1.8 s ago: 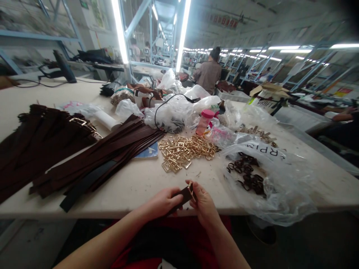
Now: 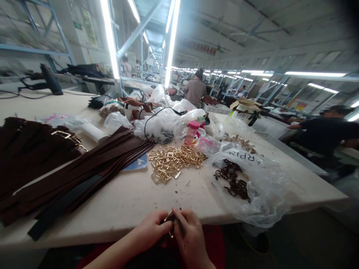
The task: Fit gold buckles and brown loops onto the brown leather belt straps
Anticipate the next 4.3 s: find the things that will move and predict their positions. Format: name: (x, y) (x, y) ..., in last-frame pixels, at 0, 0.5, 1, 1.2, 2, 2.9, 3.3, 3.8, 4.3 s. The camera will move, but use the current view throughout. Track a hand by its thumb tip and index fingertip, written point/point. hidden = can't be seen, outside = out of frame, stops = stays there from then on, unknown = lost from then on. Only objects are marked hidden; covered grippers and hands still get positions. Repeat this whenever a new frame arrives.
brown leather strap: (166, 222) (175, 216) (178, 217) (177, 218) (177, 221) (176, 220) (174, 210) (173, 212) (176, 213)
gold buckle: (170, 223) (169, 221) (172, 222) (170, 226) (171, 227) (172, 223) (166, 212) (167, 212) (172, 213)
left hand: (176, 225)/(173, 229) (175, 221)/(173, 225) (174, 233)/(174, 233) (175, 233)/(172, 235) (175, 231)/(173, 238) (171, 225)/(169, 220) (168, 214)/(172, 200) (167, 210)/(172, 199) (171, 217)/(175, 205)
right hand: (176, 225)/(172, 210) (175, 214)/(172, 215) (178, 216)/(174, 213) (177, 218)/(175, 216) (184, 216)/(177, 222) (175, 225)/(171, 221) (172, 213)/(171, 209) (171, 218)/(173, 215) (176, 217)/(171, 217)

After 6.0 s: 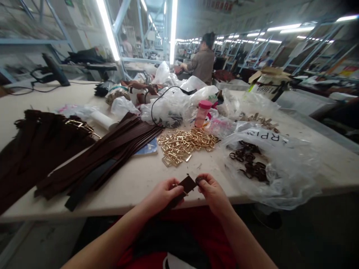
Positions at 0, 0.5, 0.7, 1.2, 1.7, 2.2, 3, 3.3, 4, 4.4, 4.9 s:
brown leather strap: (181, 193) (175, 195) (174, 194) (172, 193) (172, 194) (175, 190) (180, 200) (178, 200) (182, 194) (183, 201) (178, 205)
gold buckle: (184, 193) (180, 191) (179, 189) (178, 187) (177, 188) hidden hidden (184, 195) (173, 191) (177, 193) (182, 196)
brown leather loop: (197, 182) (196, 182) (190, 176) (188, 176) (186, 179) (184, 180) (186, 182) (187, 182) (187, 188) (187, 191) (188, 194)
left hand: (186, 187)/(182, 189) (181, 184)/(178, 187) (181, 184)/(179, 187) (179, 180)/(176, 184) (178, 181)/(175, 185) (179, 183)/(177, 188) (184, 190)/(185, 193) (182, 187)/(181, 190) (182, 194)/(180, 186) (180, 195)/(178, 195) (181, 199)/(179, 198)
right hand: (199, 179)/(199, 179) (195, 179)/(193, 176) (194, 179)/(194, 173) (193, 174)/(188, 170) (188, 181)/(189, 179) (187, 181)/(186, 178) (184, 184)/(182, 182) (189, 180)/(186, 176) (188, 184)/(188, 188) (192, 195)/(186, 203) (184, 204)/(182, 202)

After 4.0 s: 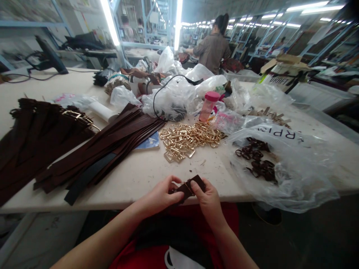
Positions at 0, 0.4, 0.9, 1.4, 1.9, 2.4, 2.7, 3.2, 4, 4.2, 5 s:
brown leather strap: (184, 192) (184, 200) (180, 203) (179, 202) (175, 212) (180, 207) (173, 218) (177, 215) (163, 182) stops
gold buckle: (175, 190) (179, 192) (184, 196) (197, 195) (197, 192) (204, 198) (199, 201) (197, 204) (207, 180) stops
brown leather loop: (189, 187) (190, 189) (191, 192) (191, 195) (191, 194) hidden hidden hidden (199, 179) stops
brown leather strap: hidden hidden hidden hidden hidden hidden hidden hidden hidden (110, 139) (166, 197)
left hand: (184, 194)/(182, 184) (182, 195)/(180, 195) (183, 199)/(181, 198) (185, 208)/(184, 209) (186, 202)/(187, 204) (184, 218)/(187, 212) (182, 217)/(184, 219) (183, 216)/(193, 204) (142, 146)/(142, 142) (124, 136)/(123, 131) (157, 200)/(158, 196)
right hand: (191, 183)/(191, 187) (196, 197)/(189, 204) (187, 205)/(183, 202) (190, 197)/(200, 205) (196, 192)/(191, 191) (189, 198)/(187, 196) (185, 201)/(185, 197) (190, 199)/(180, 195) (211, 175)/(213, 169) (211, 175)/(213, 171) (216, 180)/(216, 169)

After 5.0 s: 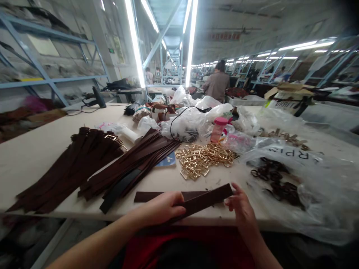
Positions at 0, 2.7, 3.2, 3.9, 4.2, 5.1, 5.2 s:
brown leather strap: (188, 207) hidden hidden (200, 202) (198, 199) (195, 194) (195, 193)
gold buckle: hidden hidden hidden hidden (207, 162) (213, 172) (212, 173)

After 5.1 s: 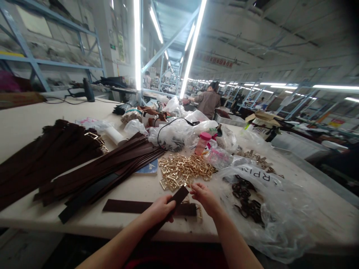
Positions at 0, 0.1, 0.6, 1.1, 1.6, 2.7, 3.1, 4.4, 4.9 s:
brown leather strap: (169, 209) (170, 208) (175, 216) (177, 224) (181, 221) (180, 232) (181, 236) hidden hidden
gold buckle: (190, 188) (189, 188) (182, 207) (177, 221) (176, 225) (177, 240) (175, 242) hidden hidden
gold buckle: hidden hidden (186, 196) (186, 196) (186, 196) (186, 196) (186, 196) (193, 185) (193, 185)
left hand: (177, 204)/(177, 206) (177, 202)/(177, 205) (183, 219)/(182, 217) (181, 227)/(178, 232) (180, 230)/(180, 238) (181, 235)/(177, 246) (182, 252)/(178, 254) unknown
right hand: (192, 185)/(192, 189) (190, 188)/(191, 189) (182, 211)/(183, 205) (187, 221)/(182, 219) (182, 227)/(181, 220) (182, 234)/(182, 228) (183, 236)/(180, 228) (195, 185)/(194, 183) (237, 190)/(236, 190)

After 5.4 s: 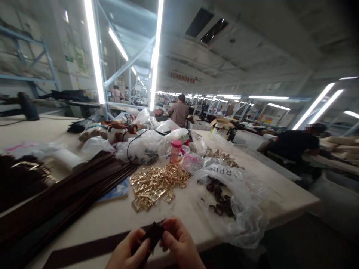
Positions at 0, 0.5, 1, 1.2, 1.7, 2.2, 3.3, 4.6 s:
brown leather strap: (150, 239) (149, 247) (144, 258) (154, 267) outside outside outside (143, 245)
gold buckle: hidden hidden (148, 264) (149, 265) (153, 267) (167, 259) outside (177, 231)
brown leather loop: (160, 227) (154, 240) (153, 252) (154, 253) (156, 257) (158, 260) hidden (170, 237)
left hand: (153, 240)/(149, 246) (152, 245)/(149, 251) (142, 262)/(149, 240) outside/(152, 248) outside/(151, 267) outside outside (136, 235)/(134, 238)
right hand: (166, 230)/(165, 228) (156, 238)/(154, 232) (163, 245)/(154, 248) (160, 249)/(160, 241) outside (157, 262)/(166, 265) outside (175, 234)/(181, 215)

